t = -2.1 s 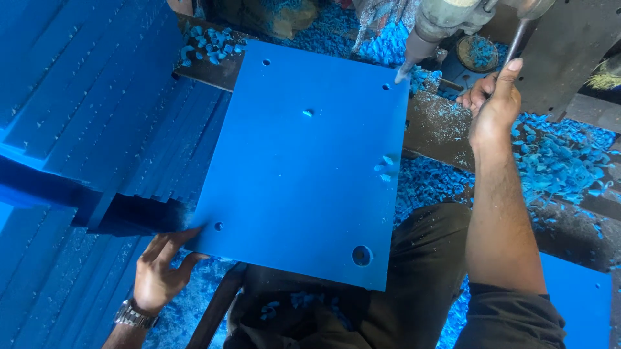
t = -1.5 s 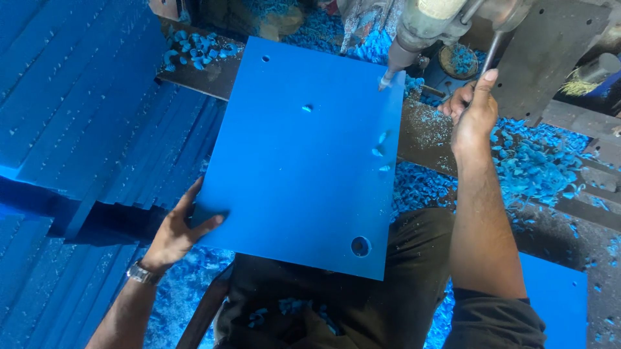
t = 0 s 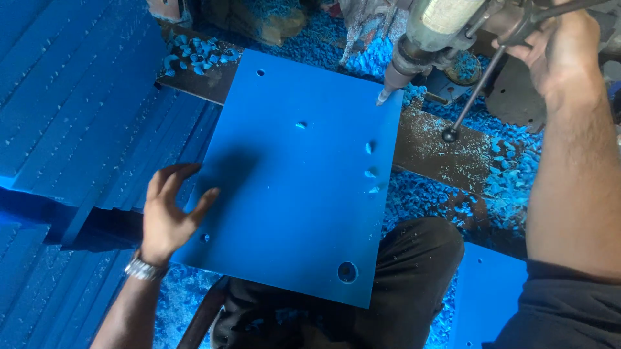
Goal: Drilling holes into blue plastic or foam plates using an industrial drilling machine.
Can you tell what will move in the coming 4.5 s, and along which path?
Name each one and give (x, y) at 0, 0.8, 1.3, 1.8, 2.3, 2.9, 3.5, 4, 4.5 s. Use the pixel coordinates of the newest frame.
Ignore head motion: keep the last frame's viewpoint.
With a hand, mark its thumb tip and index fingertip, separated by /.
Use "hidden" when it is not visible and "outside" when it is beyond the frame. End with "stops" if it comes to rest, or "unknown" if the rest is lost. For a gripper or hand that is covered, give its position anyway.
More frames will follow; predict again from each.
blue plastic plate with corner holes: (296, 174) (258, 163) (255, 182) (313, 195) (322, 194) (309, 193) (297, 187) (290, 189) (291, 184)
drill press spoked feed handle: (524, 24) (431, 54) hidden hidden hidden (516, 107) (510, 71) (511, 67) (509, 61)
left hand: (216, 195)/(197, 166) (309, 145)/(308, 99) (325, 146)/(322, 98) (371, 153)/(364, 103) (377, 156)/(371, 107) (371, 161)/(364, 114) (359, 151)/(350, 107) (326, 116)/(307, 91) (327, 126)/(314, 89)
right hand: outside (445, 12)/outside outside unknown

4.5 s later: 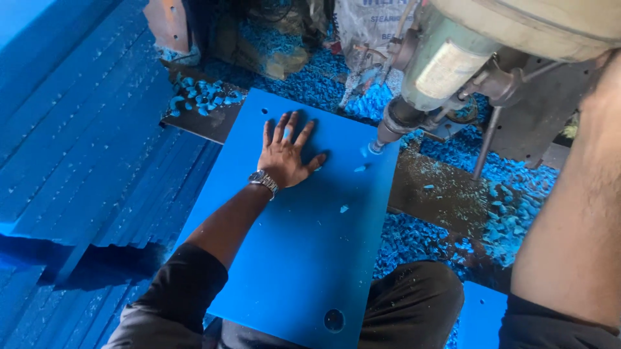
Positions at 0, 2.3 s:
blue plastic plate with corner holes: (289, 213) (316, 228)

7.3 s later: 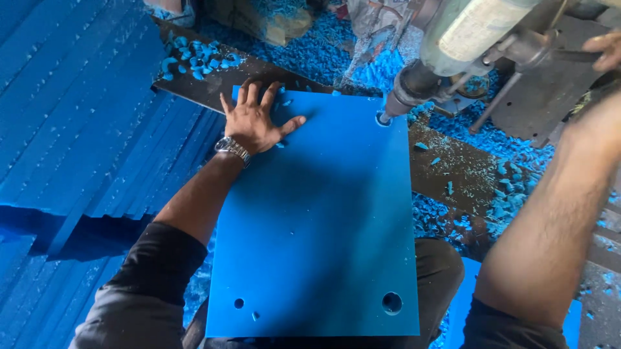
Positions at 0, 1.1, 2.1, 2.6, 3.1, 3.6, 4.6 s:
blue plastic plate with corner holes: (315, 206) (317, 208) (314, 209) (315, 211) (311, 218) (305, 217) (308, 222)
drill press spoked feed handle: (534, 53) (535, 56) hidden hidden hidden (545, 69) (543, 77)
left hand: (301, 124)/(273, 83) (303, 125)/(274, 83) (303, 126)/(276, 87) (305, 131)/(280, 92) (300, 132)/(276, 91) (293, 129)/(266, 88) (300, 140)/(273, 94)
right hand: outside/(599, 83) (614, 92)/(590, 109) unknown

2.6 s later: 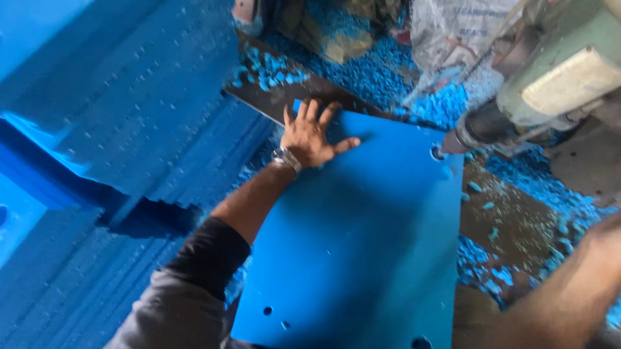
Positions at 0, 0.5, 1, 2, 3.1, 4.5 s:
blue plastic plate with corner holes: (354, 228) (348, 234) (343, 232) (346, 237) (348, 241) (347, 244)
drill press spoked feed handle: hidden hidden outside (619, 131) (600, 82) (600, 82)
left hand: (358, 149)/(338, 107) (353, 148)/(334, 107) (347, 145)/(325, 102) (351, 157)/(331, 109) (357, 168)/(344, 117) (354, 168)/(342, 118)

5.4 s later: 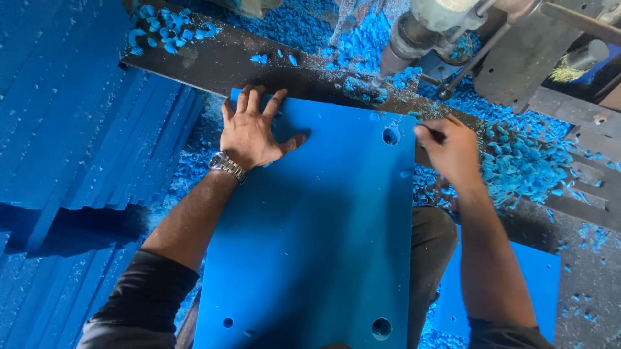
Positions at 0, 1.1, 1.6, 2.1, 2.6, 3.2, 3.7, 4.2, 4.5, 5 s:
blue plastic plate with corner holes: (309, 223) (310, 224) (309, 221) (309, 220) (313, 216) (274, 170) (243, 176) (240, 174) (248, 175) (277, 170)
drill press spoked feed handle: (524, 15) (524, 15) (524, 15) (524, 15) (524, 15) (524, 15) (524, 15) (542, 1) (545, 5) (551, 4)
left hand: (302, 141)/(281, 89) (299, 141)/(282, 89) (298, 139)/(282, 89) (365, 133)/(340, 103) outside/(411, 344) (302, 347)/(316, 331) (184, 265)/(137, 240) (173, 245)/(131, 226) (166, 233)/(128, 210) (182, 194)/(147, 166)
right hand: (417, 134)/(424, 133) (358, 129)/(363, 129) (385, 128)/(388, 125) (318, 210)/(329, 215) (406, 237)/(413, 231) (371, 191)/(375, 186) (465, 149)/(475, 150) (527, 6)/outside (494, 58)/(489, 77) (499, 57)/(492, 82)

